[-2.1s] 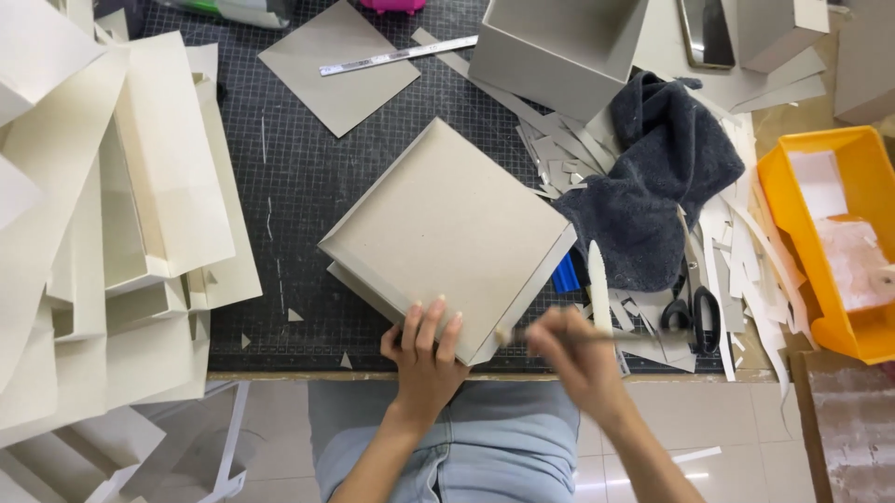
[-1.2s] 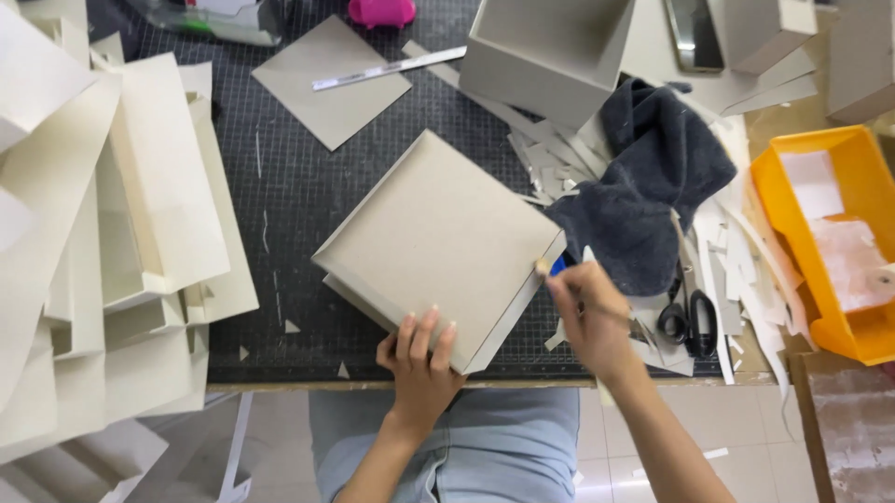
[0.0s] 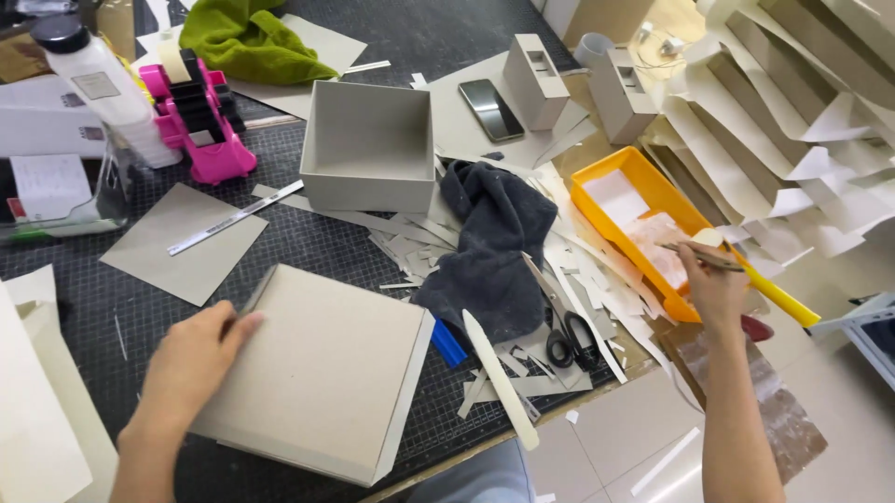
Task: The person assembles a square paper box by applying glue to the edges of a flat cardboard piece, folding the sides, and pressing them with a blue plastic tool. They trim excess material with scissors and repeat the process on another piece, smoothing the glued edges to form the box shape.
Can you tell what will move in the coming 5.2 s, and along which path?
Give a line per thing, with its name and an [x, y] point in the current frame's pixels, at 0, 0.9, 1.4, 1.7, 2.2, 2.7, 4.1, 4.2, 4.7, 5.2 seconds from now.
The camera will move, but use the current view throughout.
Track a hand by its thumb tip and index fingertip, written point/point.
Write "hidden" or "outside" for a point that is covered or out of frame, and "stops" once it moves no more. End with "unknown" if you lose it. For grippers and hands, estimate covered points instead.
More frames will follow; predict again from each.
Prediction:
square cardboard box piece with paper flaps: [319, 370] [309, 364] [323, 348] [323, 349] [323, 351] [332, 344] [317, 359] stops
wooden glue brush: [703, 256] [740, 251] [499, 404] [437, 483] [480, 391] [477, 467] [503, 360] [497, 340] [502, 337] [513, 347]
left hand: [258, 315]/[234, 334] [372, 426]/[392, 412] [410, 472]/[404, 453] [372, 457]/[344, 418] [367, 456]/[344, 421] [370, 442]/[335, 428] [371, 463]/[319, 436] stops
right hand: [680, 248]/[683, 243] [715, 250]/[713, 251] [462, 404]/[463, 406] [387, 463]/[393, 463] [434, 373]/[436, 383] [414, 451]/[415, 475] [450, 353]/[453, 364] [449, 333]/[453, 345] [453, 331]/[454, 337] [458, 342]/[461, 351]

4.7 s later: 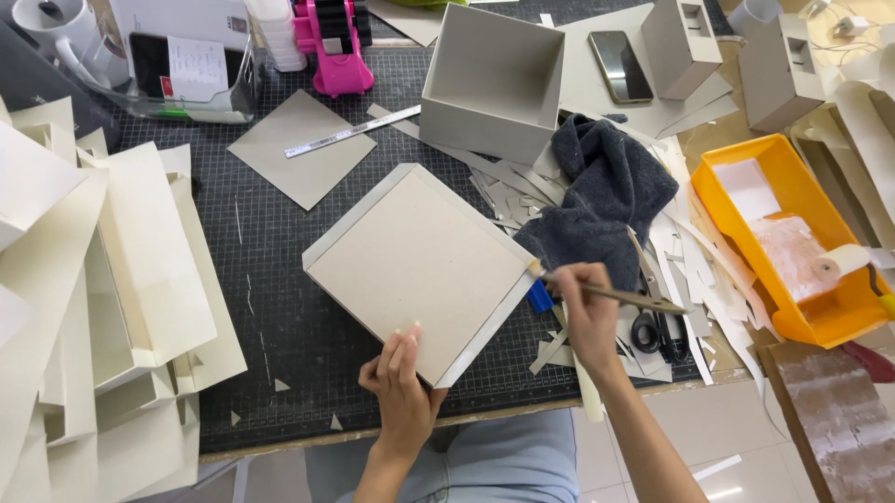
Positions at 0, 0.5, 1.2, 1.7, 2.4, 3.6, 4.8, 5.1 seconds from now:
square cardboard box piece with paper flaps: [422, 272] [421, 273] [419, 273] [428, 268] [431, 267] [400, 268] [383, 280] [383, 282]
wooden glue brush: [608, 292] [616, 302] [620, 293] [535, 350] [546, 390] [871, 293] hidden hidden
blue plastic squeegee: [540, 295] [540, 295] [540, 295] [540, 295] [540, 295] [540, 295] [504, 335] [472, 205]
left hand: [452, 379]/[412, 342] [452, 380]/[412, 342] [451, 375]/[412, 343] [456, 375]/[421, 338] [451, 378]/[418, 343] [451, 383]/[409, 349] [441, 187]/[428, 212] [440, 188]/[428, 213]
right hand: [557, 276]/[556, 283] [565, 286]/[567, 295] [570, 277]/[569, 289] [520, 322]/[523, 329] [526, 341]/[520, 347] [854, 309]/[827, 269] [511, 353]/[503, 295] [464, 222]/[468, 194]

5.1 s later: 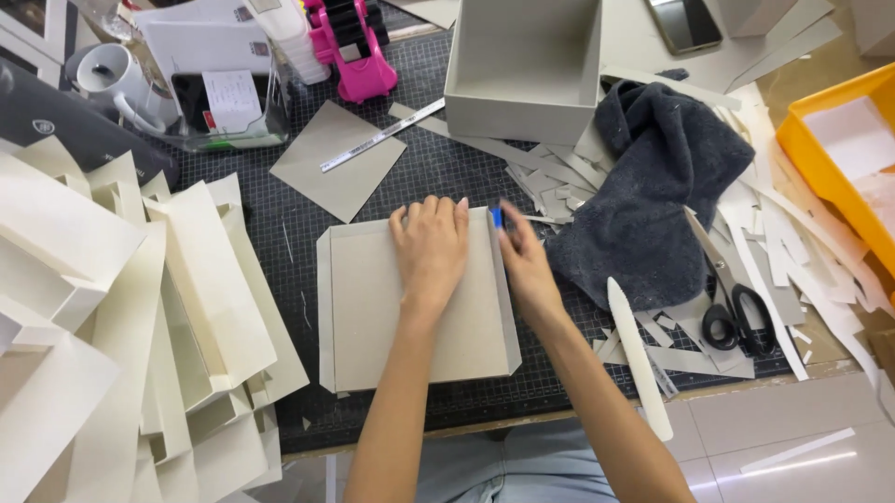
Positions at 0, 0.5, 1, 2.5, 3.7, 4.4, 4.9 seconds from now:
blue plastic squeegee: [498, 218] [495, 312] [495, 349] [493, 209] [476, 280] [510, 336] [512, 361]
left hand: [464, 200]/[457, 223] [465, 196]/[460, 219] [467, 195]/[461, 220] [492, 242]/[437, 158] [505, 220]/[462, 167] [508, 216]/[459, 163] [499, 209]/[459, 163]
right hand: [494, 230]/[498, 198] [504, 324]/[493, 289] [504, 360]/[487, 321] [494, 220]/[480, 196] [488, 291]/[477, 267] [518, 354]/[506, 318] [517, 369]/[499, 349]

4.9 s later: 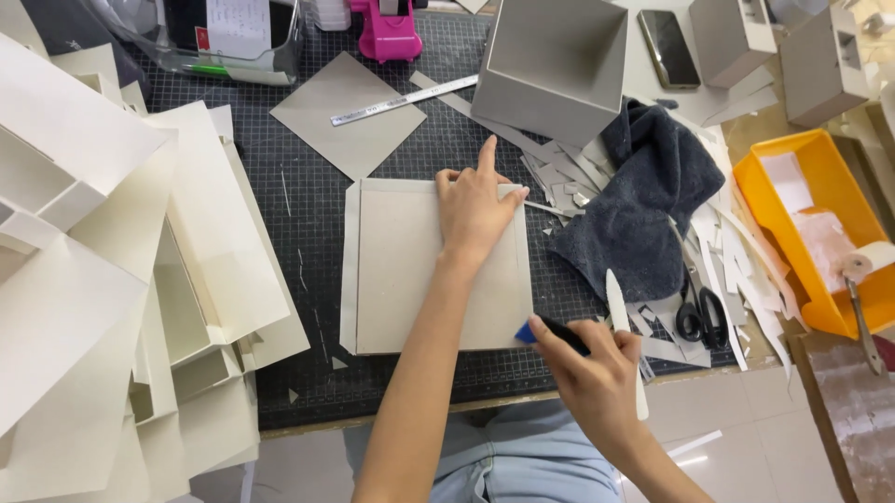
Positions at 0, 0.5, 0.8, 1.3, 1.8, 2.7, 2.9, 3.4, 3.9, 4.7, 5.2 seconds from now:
blue plastic squeegee: [547, 333] [551, 333] [546, 326] [537, 257] [536, 218] [566, 156] [574, 254] [562, 299] [556, 228] [534, 142] [509, 140]
left hand: [528, 189]/[494, 139] [527, 189]/[493, 140] [523, 191]/[494, 142] [507, 190]/[494, 142] [489, 191]/[489, 136] [474, 176]/[468, 118] [523, 184]/[508, 158] [505, 176]/[511, 162] [502, 145]/[501, 176] [503, 178]/[513, 183] [501, 179]/[510, 188]
right hand: [542, 343]/[535, 320] [550, 332]/[537, 329] [550, 333]/[531, 325] [545, 260]/[527, 254] [534, 227]/[519, 214] [552, 173]/[579, 120] [565, 254]/[571, 245] [543, 309]/[565, 279] [539, 236]/[566, 204] [517, 155]/[545, 121] [502, 159]/[507, 120]

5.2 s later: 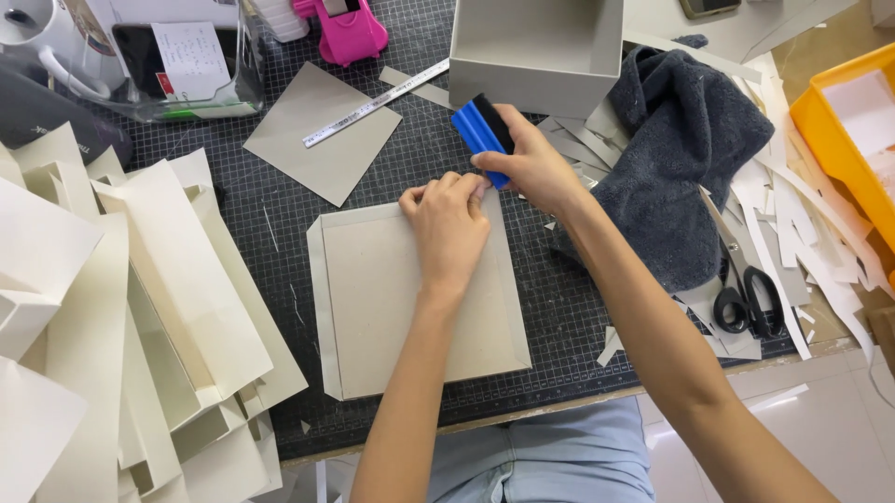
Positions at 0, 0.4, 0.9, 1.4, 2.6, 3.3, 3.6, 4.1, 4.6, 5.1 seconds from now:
blue plastic squeegee: [482, 137] [459, 148] [449, 139] [502, 169] [520, 164] [504, 173] [498, 176] [508, 340] [510, 310] [493, 157]
left hand: [478, 185]/[490, 193] [424, 169]/[439, 169] [408, 168]/[410, 162] [415, 165]/[398, 150] [419, 164]/[400, 146] [455, 160]/[445, 144] [454, 161]/[444, 147] [457, 161]/[447, 144] [449, 156]/[443, 141] [430, 155]/[418, 138]
right hand: [478, 161]/[478, 113] [461, 175]/[440, 127] [446, 140]/[432, 119] [489, 155]/[479, 154] [509, 172]/[509, 121] [499, 176]/[501, 149] [491, 183]/[493, 153] [513, 351]/[503, 319] [521, 306]/[515, 292] [483, 150]/[482, 122]

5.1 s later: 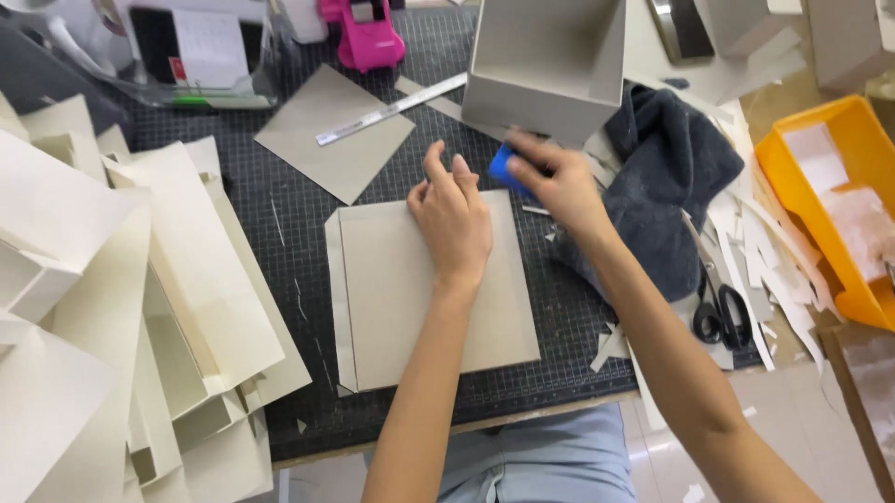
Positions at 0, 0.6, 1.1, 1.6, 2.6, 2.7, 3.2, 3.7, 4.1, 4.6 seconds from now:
blue plastic squeegee: [512, 169] [530, 188] [547, 359] [544, 332] [504, 196] [528, 164] [526, 263] [513, 209] [511, 202] [565, 362]
left hand: [460, 161]/[445, 145] [452, 165]/[466, 162] [465, 175]/[465, 151] [515, 184]/[503, 193] [482, 179]/[455, 135] [474, 183]/[448, 136] [472, 176]/[471, 146] stops
right hand: [504, 162]/[504, 137] [532, 187]/[532, 162] [554, 371]/[543, 337] [567, 322]/[532, 318] [521, 196]/[505, 182] [523, 168]/[529, 138] [548, 267]/[530, 258] [560, 216]/[521, 202] [558, 210]/[519, 193] [600, 357]/[572, 360]

